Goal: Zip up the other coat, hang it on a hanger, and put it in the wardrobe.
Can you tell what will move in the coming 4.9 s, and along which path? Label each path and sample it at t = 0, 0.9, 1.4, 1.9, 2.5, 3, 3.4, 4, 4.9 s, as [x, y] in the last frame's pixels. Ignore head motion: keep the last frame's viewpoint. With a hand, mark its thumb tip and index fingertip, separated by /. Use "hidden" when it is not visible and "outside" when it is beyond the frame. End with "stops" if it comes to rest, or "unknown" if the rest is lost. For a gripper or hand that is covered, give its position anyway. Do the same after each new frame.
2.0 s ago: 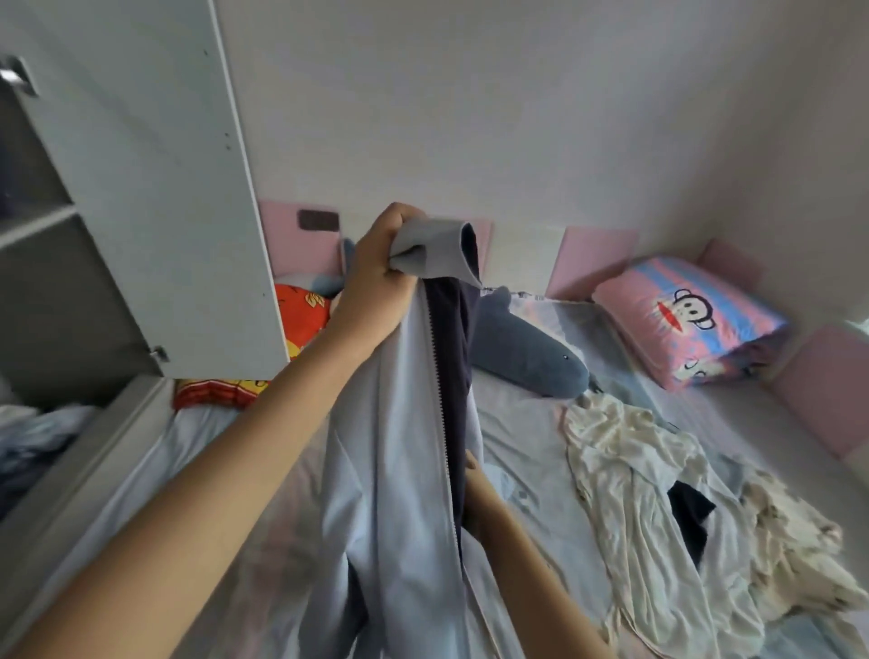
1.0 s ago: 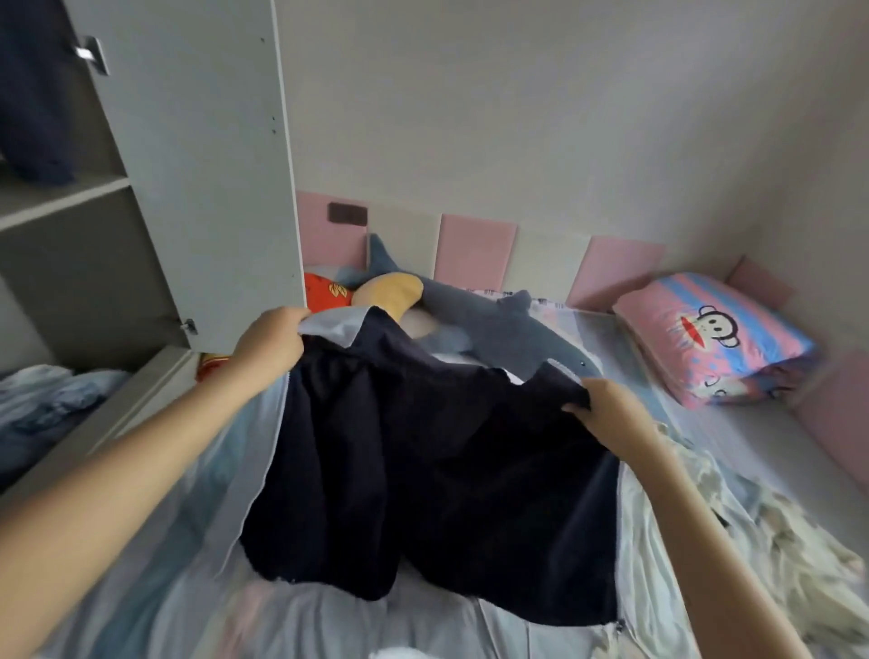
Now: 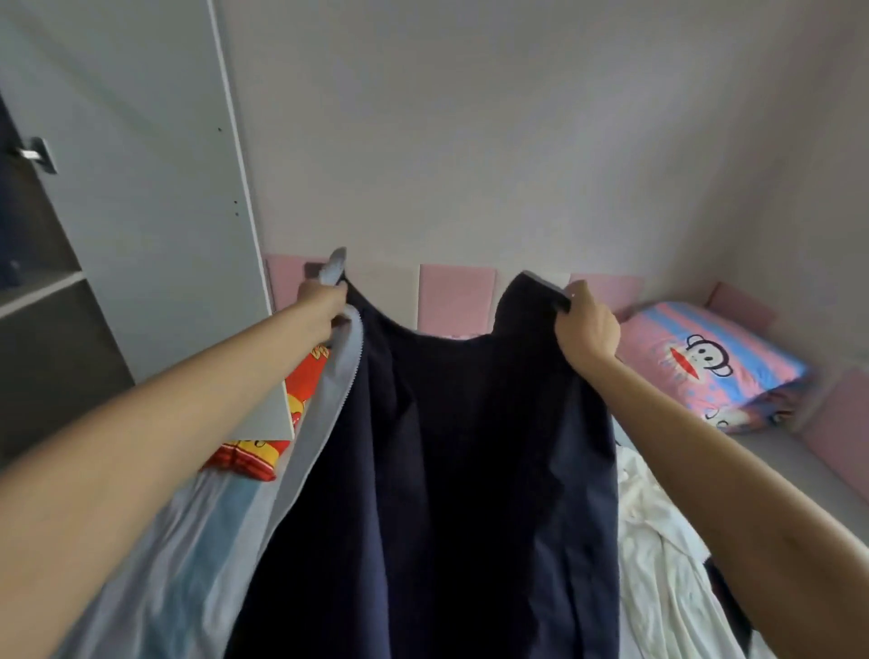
light blue jacket with navy lining: [441, 489] [426, 567] [427, 574] [422, 572] [413, 603] [413, 606] [407, 612] stops
left hand: [350, 282]/[346, 287] outside outside outside outside outside outside outside outside
right hand: [563, 307]/[570, 295] [543, 642]/[549, 643] [529, 620]/[528, 620] outside outside outside outside outside outside

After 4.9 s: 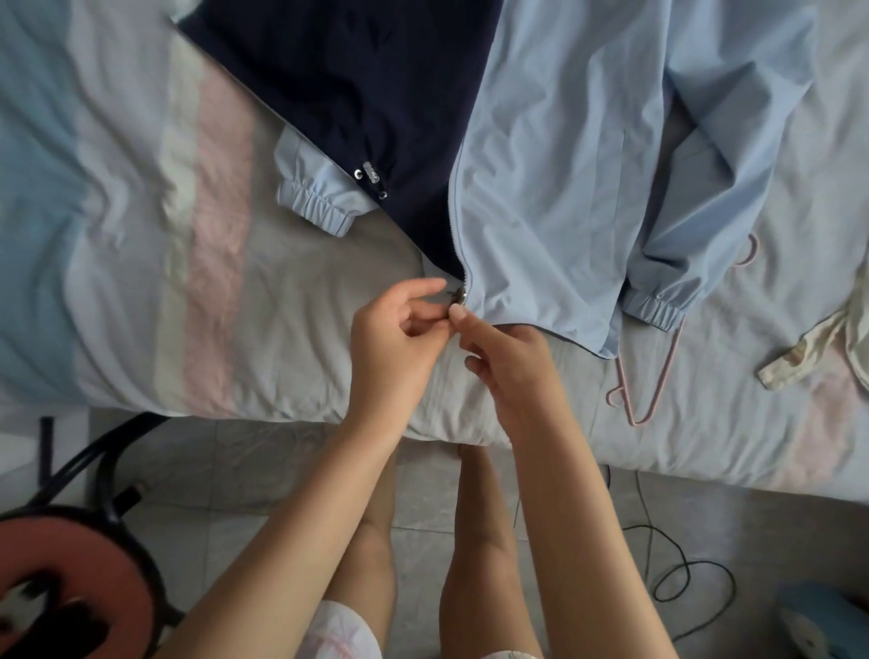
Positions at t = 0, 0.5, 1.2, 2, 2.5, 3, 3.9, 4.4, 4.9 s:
light blue jacket with navy lining: [496, 136] [502, 97] [526, 82] [508, 180] [505, 190] [515, 177] [508, 178] stops
left hand: [452, 315]/[444, 282] [301, 186]/[304, 171] [378, 292]/[384, 300] [434, 299]/[423, 318] [432, 291]/[428, 300] [465, 289]/[463, 294] [460, 277]/[458, 279] [453, 298]/[453, 309] [442, 317]/[426, 306]
right hand: [452, 311]/[449, 323] [451, 297]/[442, 314] [532, 297]/[507, 322] [471, 384]/[469, 390] [472, 390]/[469, 395] [484, 329]/[476, 327] [468, 313]/[451, 315] [464, 309]/[456, 312] [443, 343]/[452, 293]

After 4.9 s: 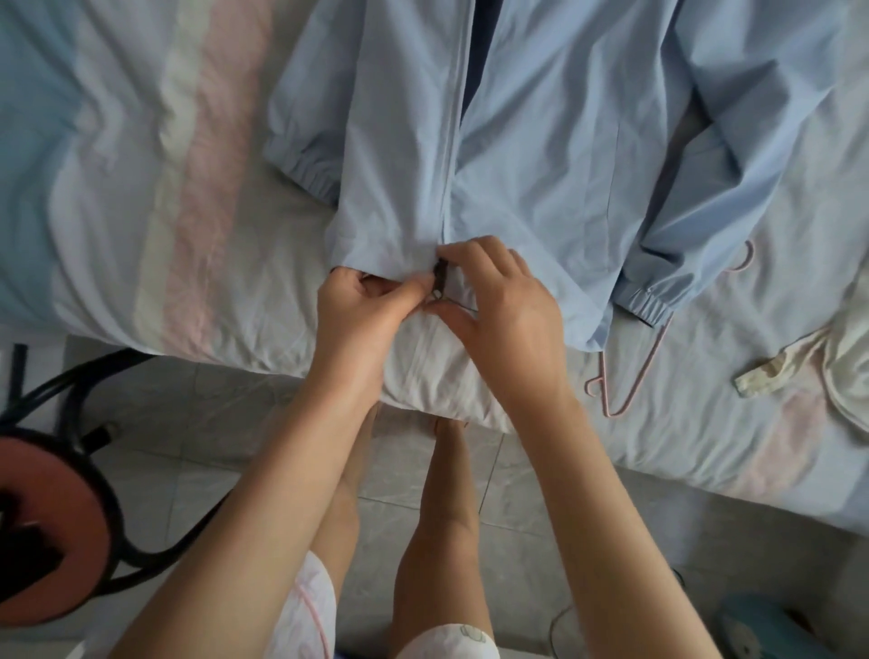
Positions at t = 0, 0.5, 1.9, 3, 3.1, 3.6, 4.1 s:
left hand: [431, 272]/[416, 263] [385, 325]/[367, 314] unknown
right hand: [429, 301]/[444, 251] [413, 296]/[414, 300] unknown

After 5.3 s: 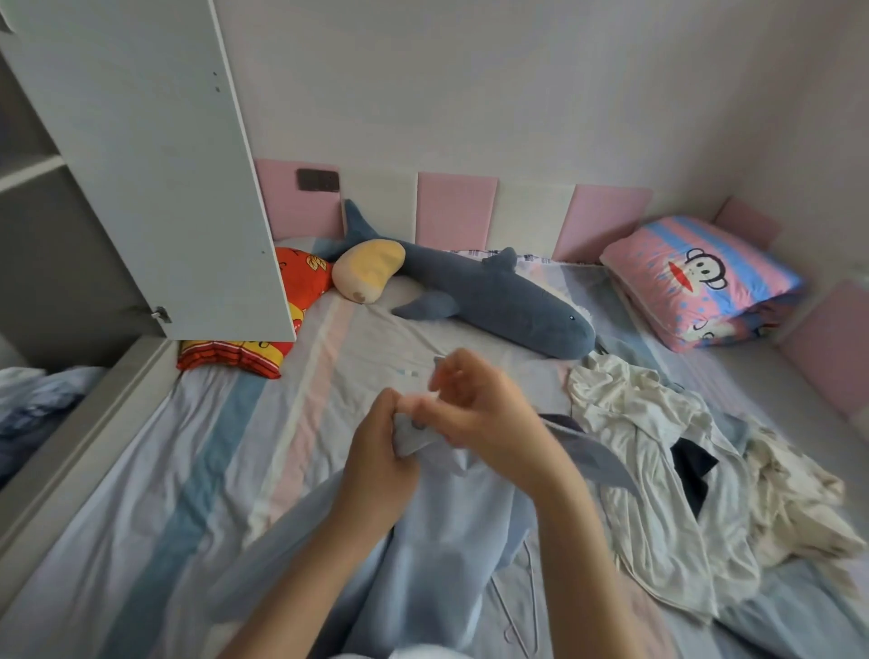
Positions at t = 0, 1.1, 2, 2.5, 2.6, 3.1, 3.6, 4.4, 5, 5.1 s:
light blue jacket with navy lining: [428, 543] [415, 527] [418, 497] [416, 510] [416, 512] [399, 524] [398, 527] [388, 529] stops
left hand: [412, 433]/[406, 439] [364, 424]/[355, 413] [364, 431]/[376, 414] [368, 343]/[403, 350] [346, 341]/[389, 350] [301, 382]/[318, 367] [297, 380]/[309, 366] [397, 362]/[394, 374] [361, 344]/[372, 360] [339, 339]/[350, 361]
right hand: [393, 402]/[436, 399] [507, 452]/[489, 411] [441, 432]/[414, 422] [457, 411]/[471, 427] [462, 390]/[473, 415] [477, 390]/[463, 400] [511, 352]/[494, 377] [436, 361]/[432, 345] [429, 403]/[421, 415] [437, 402]/[434, 413]

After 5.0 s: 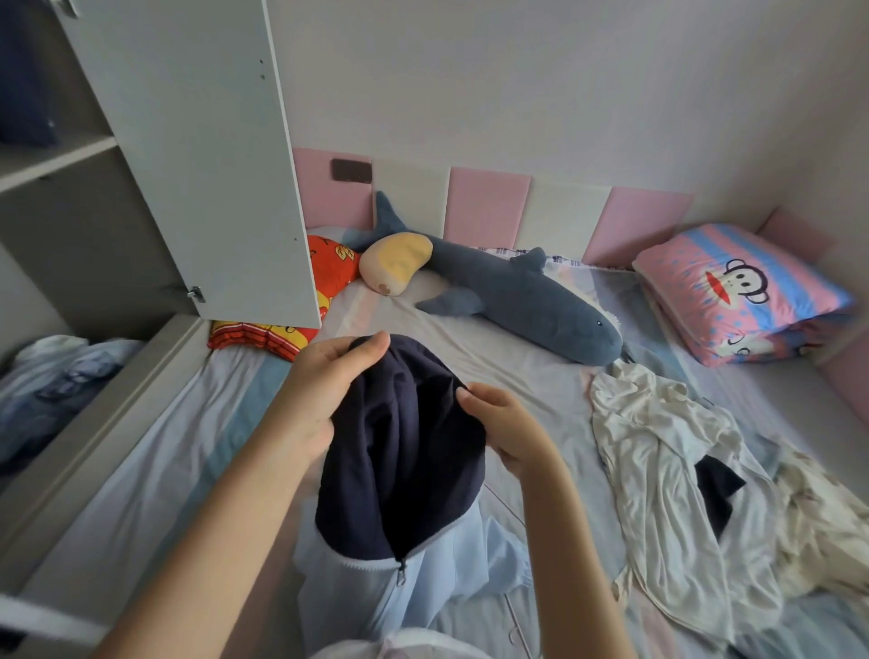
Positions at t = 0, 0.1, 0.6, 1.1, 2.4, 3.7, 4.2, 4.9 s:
light blue jacket with navy lining: [403, 523] [403, 517] [391, 515] [398, 515] [432, 474] [388, 406] [348, 404] [324, 384]
left hand: [390, 333]/[400, 349] [369, 326]/[379, 349] [330, 313]/[338, 338] [338, 328]/[351, 341] [368, 323]/[395, 304] [282, 214]/[214, 245] [296, 162]/[218, 203] [221, 144]/[200, 183]
right hand: [452, 397]/[443, 408] [460, 395]/[457, 407] [466, 436]/[454, 449] [416, 426]/[413, 394] [518, 378]/[513, 349] [512, 263]/[545, 238] [468, 328]/[493, 300] [542, 263]/[534, 264]

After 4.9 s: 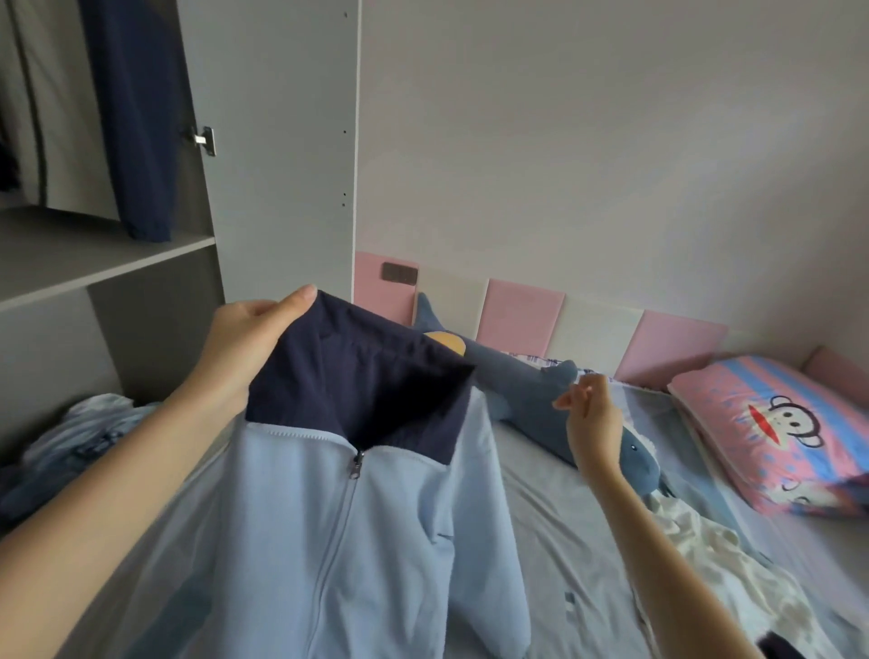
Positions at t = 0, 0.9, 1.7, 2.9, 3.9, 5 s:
light blue jacket with navy lining: [360, 496] [302, 529] [446, 533] [483, 592] [505, 617] [426, 611]
pink clothes hanger: outside outside outside outside [577, 420] [487, 505]
left hand: [318, 281]/[291, 305] [243, 273]/[198, 327] [442, 442]/[421, 459] [440, 627]/[448, 619] [483, 428]/[517, 412] [368, 439]/[395, 416]
right hand: [576, 392]/[568, 393] [462, 427]/[452, 435] [580, 421]/[583, 418] outside [591, 401]/[603, 451] [547, 512]/[520, 497]

